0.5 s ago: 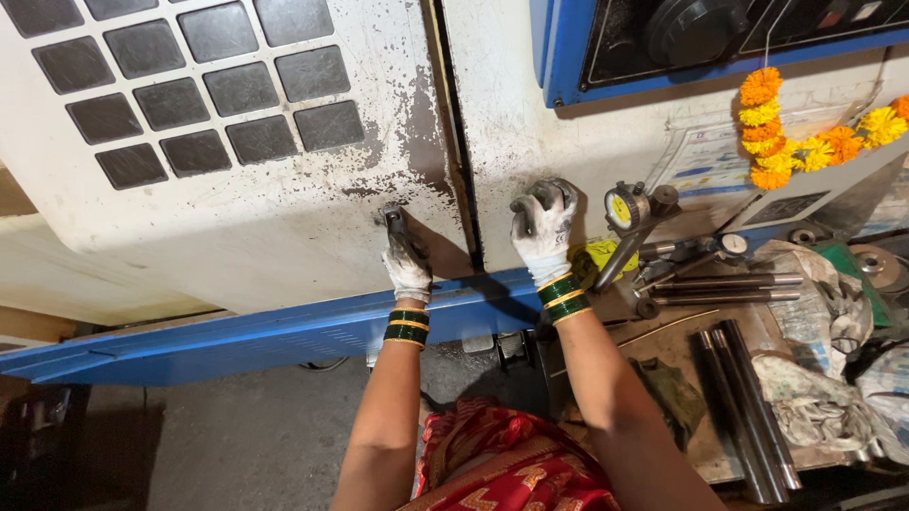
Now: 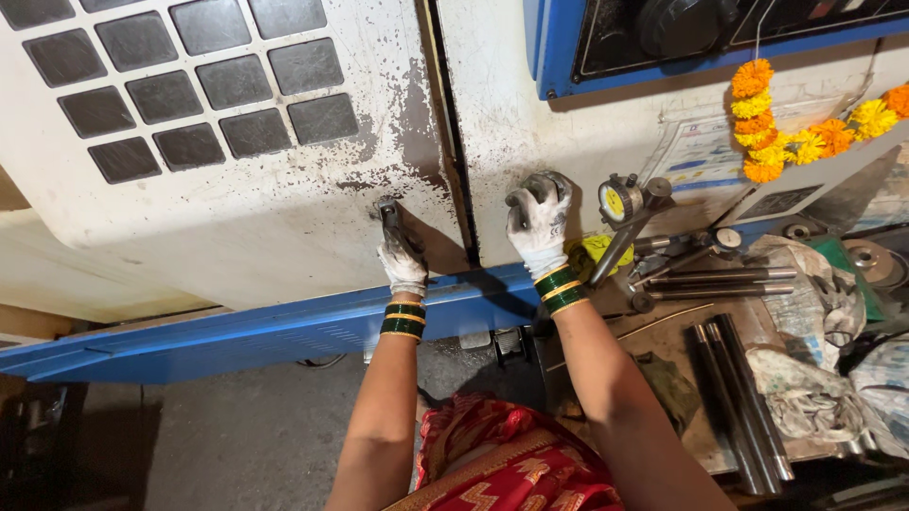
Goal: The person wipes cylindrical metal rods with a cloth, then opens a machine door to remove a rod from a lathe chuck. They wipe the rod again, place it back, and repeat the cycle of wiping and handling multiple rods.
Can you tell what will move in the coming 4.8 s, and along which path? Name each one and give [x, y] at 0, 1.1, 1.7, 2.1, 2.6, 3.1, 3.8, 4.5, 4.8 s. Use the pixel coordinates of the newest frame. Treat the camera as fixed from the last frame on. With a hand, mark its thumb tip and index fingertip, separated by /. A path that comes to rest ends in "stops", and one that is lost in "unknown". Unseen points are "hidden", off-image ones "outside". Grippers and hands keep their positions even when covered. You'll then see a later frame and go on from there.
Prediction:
white sliding machine door with blue control panel: [589, 136] [589, 136] [589, 136] [589, 136] [589, 136] [589, 136] [592, 136] [596, 133] [608, 128]
left hand: [394, 225]/[401, 222] [392, 234]/[415, 230] [393, 234]/[416, 230] [393, 234]/[414, 228] [390, 236]/[416, 233] [390, 234]/[415, 234] [397, 228]/[415, 231] [390, 237]/[413, 233] [385, 239]/[406, 230]
right hand: [516, 209]/[514, 198] [518, 210]/[515, 201] [516, 211]/[520, 194] [516, 212]/[518, 196] [518, 209]/[518, 196] [518, 208]/[516, 198] [520, 210]/[518, 197] [529, 207]/[528, 202] [536, 205]/[536, 199]

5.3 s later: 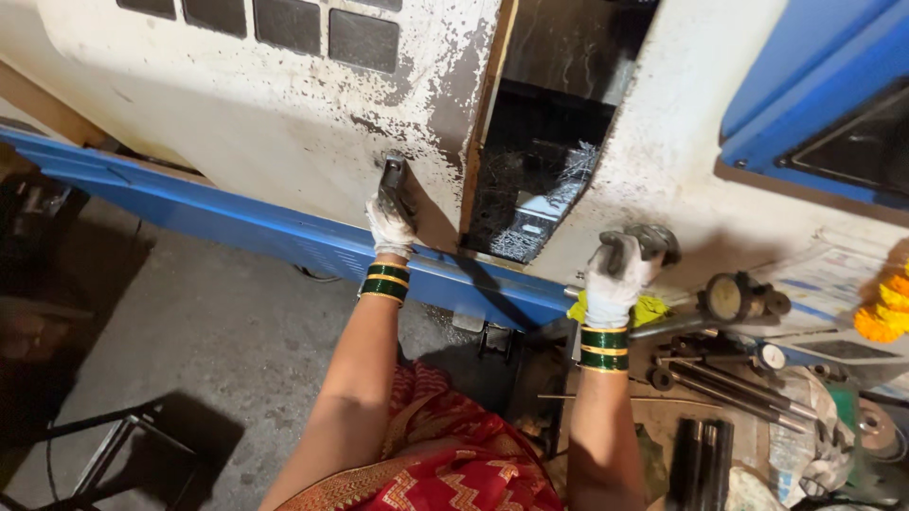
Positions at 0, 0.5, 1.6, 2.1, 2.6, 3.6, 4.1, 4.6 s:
white sliding machine door with blue control panel: [717, 199] [829, 195] [903, 289] stops
hollow cylindrical steel rod: hidden [508, 51] [607, 88] [642, 95] [683, 118] [722, 231] [720, 315] [883, 481]
left hand: [390, 189]/[409, 202] [387, 191]/[402, 195] [389, 210]/[398, 210] [362, 225]/[392, 217] [363, 227]/[381, 210] [556, 316]/[571, 306] [606, 345]/[623, 322] [683, 406]/[703, 415]
right hand: [614, 245]/[613, 238] [698, 270]/[702, 265] [596, 87]/[592, 82] [632, 92]/[625, 95] [719, 131]/[698, 133] [679, 238]/[703, 236] [667, 303]/[702, 291] [788, 467]/[826, 464]

